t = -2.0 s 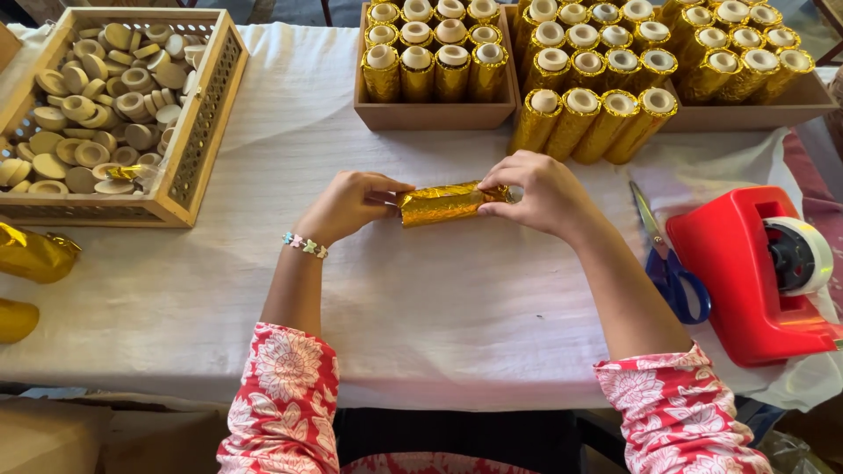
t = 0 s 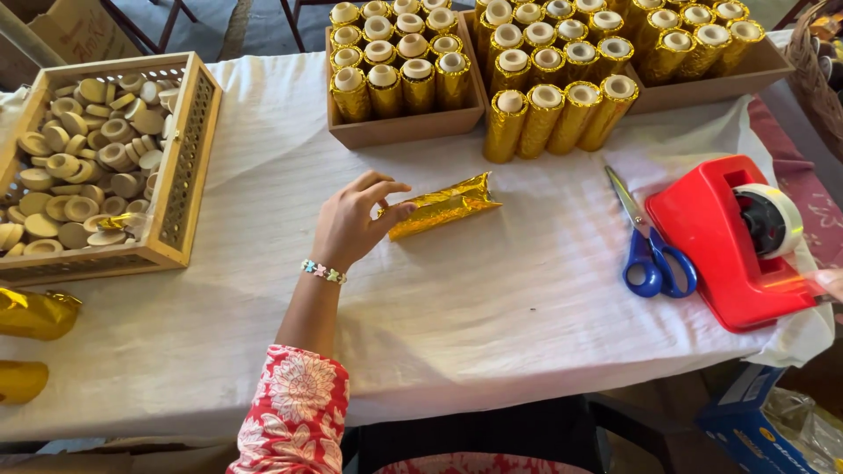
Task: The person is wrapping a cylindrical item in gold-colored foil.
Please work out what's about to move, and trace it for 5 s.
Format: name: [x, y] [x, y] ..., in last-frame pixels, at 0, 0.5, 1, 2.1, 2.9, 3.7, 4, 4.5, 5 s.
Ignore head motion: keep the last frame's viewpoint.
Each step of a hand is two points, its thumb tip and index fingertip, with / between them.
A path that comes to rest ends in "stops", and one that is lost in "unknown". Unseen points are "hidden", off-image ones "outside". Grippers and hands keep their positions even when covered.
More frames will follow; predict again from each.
gold foil-wrapped cylinder: [441, 207] [441, 207] [441, 207] [441, 207] [423, 210] [426, 206] [425, 209] [426, 208] [430, 169]
left hand: [415, 208]/[407, 193] [410, 200]/[405, 190] [406, 198]/[402, 193] [400, 195]/[396, 190] [415, 228]/[400, 213] [413, 225]/[394, 216] [415, 227]/[395, 215] [423, 232]/[405, 195] [427, 215]/[411, 180]

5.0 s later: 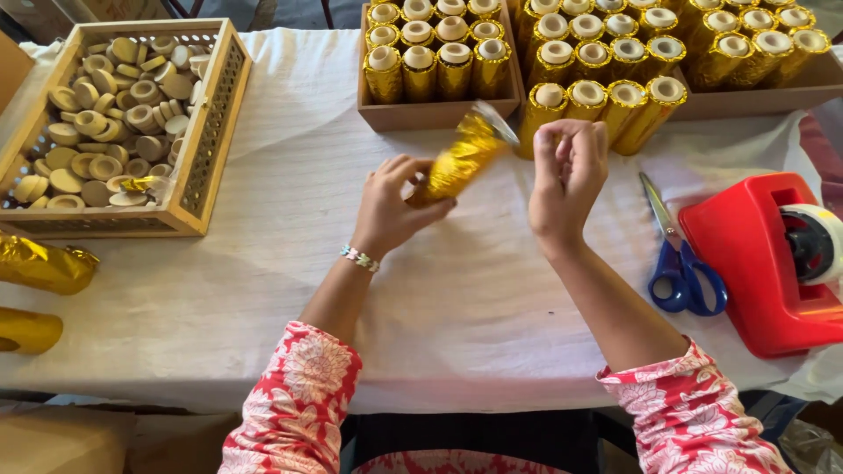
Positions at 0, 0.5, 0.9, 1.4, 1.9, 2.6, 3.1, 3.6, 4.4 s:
gold foil-wrapped cylinder: [458, 161] [459, 190] [461, 193] [458, 210] [459, 214] [457, 213] [455, 204] stops
left hand: [451, 207]/[438, 170] [457, 226]/[455, 179] [445, 204]/[444, 161] [448, 194]/[446, 178] [449, 193]/[449, 185] [436, 193]/[445, 189] [446, 195]/[443, 158] [423, 187]/[435, 165] [465, 216]/[454, 166]
right hand: [543, 129]/[544, 136] [546, 125]/[547, 137] [512, 169]/[500, 156] [469, 185]/[472, 180] [494, 194]/[477, 176] [480, 206]/[470, 194] [454, 212]/[464, 188] [445, 211]/[466, 183] [446, 215]/[466, 179]

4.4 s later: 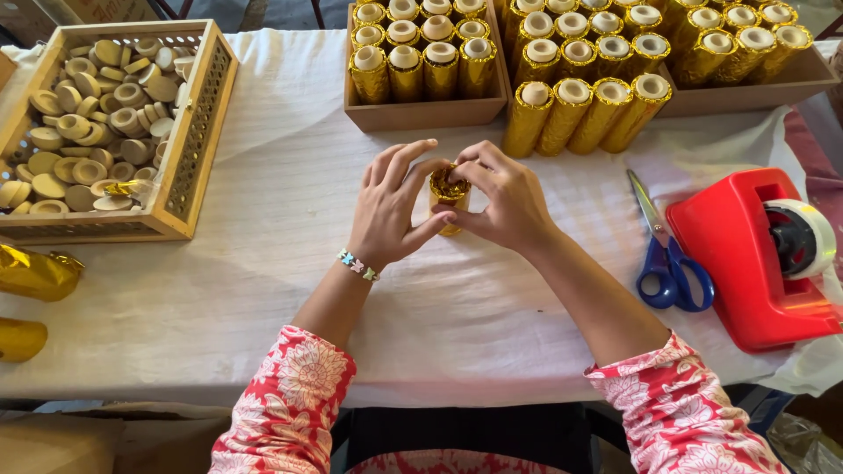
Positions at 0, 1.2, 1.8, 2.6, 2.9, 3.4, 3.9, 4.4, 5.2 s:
round wooden cap: hidden hidden hidden [318, 112] [461, 170] [455, 170] [447, 170] [451, 173] [454, 174]
left hand: [454, 213]/[442, 163] [147, 178]/[83, 148] [120, 159]/[86, 165] [312, 128]/[311, 113] [446, 184]/[452, 161] [439, 185]/[442, 173] [451, 207]/[437, 139] [458, 220]/[456, 169] [457, 233]/[430, 143]
right hand: [436, 213]/[455, 176] [427, 203]/[452, 181] [429, 202]/[453, 180] [430, 203]/[456, 169] [433, 210]/[457, 128] [432, 223]/[443, 148] [433, 221]/[448, 178] [430, 196]/[448, 184] [464, 213]/[454, 155]

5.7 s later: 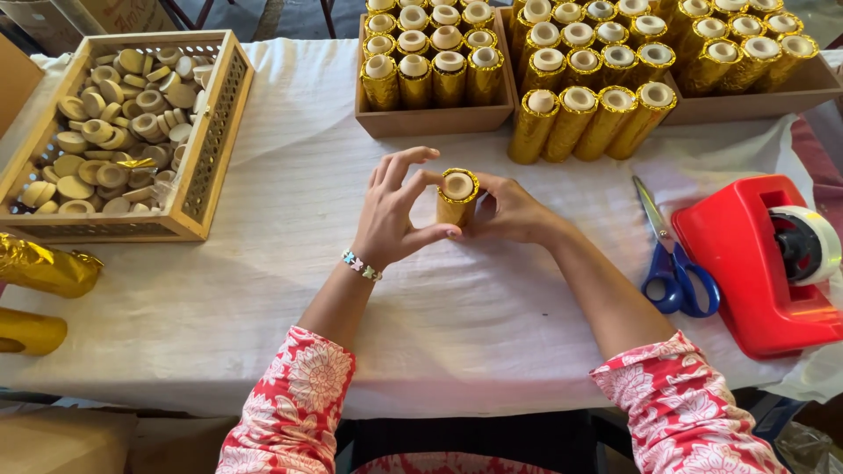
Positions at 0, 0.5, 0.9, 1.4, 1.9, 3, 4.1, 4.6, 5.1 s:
gold foil-wrapped cylinder: [456, 201] [461, 198] [500, 141] [491, 126] stops
round wooden cap: [458, 184] [465, 185] [509, 125] [495, 100] stops
left hand: [464, 235]/[441, 185] [457, 229]/[444, 166] [456, 212]/[447, 170] [453, 212]/[452, 185] [455, 212]/[453, 189] [216, 431]/[197, 397] unknown
right hand: [458, 237]/[449, 185] [459, 228]/[455, 179] [479, 165]/[502, 142] [472, 178]/[482, 174] [467, 183]/[476, 157] [446, 208]/[444, 188] stops

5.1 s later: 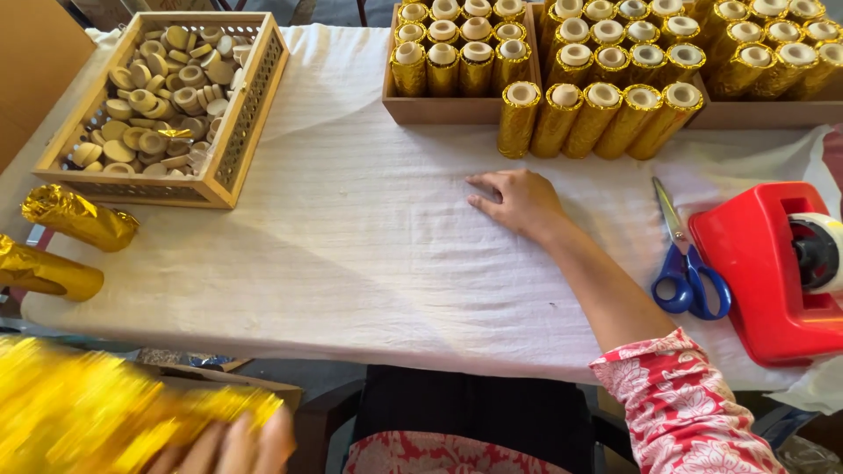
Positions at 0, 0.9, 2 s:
bunch of gold and silver foil sheets: [112, 408] [262, 207] [219, 231]
single gold and silver foil sheet: hidden [364, 265] [437, 179]
left hand: [306, 433]/[300, 389] [325, 247]/[303, 213] [270, 254]/[221, 235]
right hand: [469, 203]/[470, 182] [413, 267]/[402, 259] [473, 164]/[467, 174]

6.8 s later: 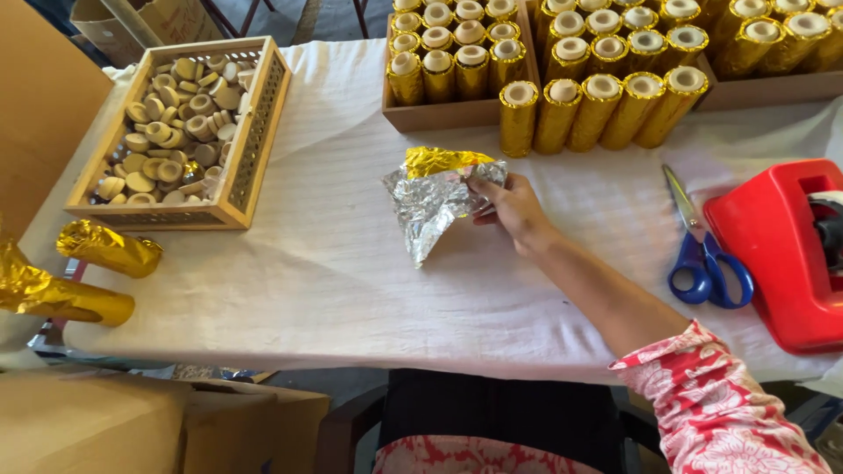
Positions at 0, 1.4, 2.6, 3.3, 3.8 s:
single gold and silver foil sheet: [437, 195] [481, 216] [419, 182] [478, 224] [470, 207]
bare wooden cylinder: hidden [462, 234] [508, 195] [486, 187] [510, 216]
left hand: outside/[218, 460] [450, 196]/[462, 199] [451, 213]/[460, 171] [474, 271]/[477, 265] [457, 254]/[448, 202]
right hand: [473, 179]/[469, 189] [502, 174]/[524, 174] [522, 176]/[477, 155] [508, 167]/[484, 137] [513, 220]/[502, 192]

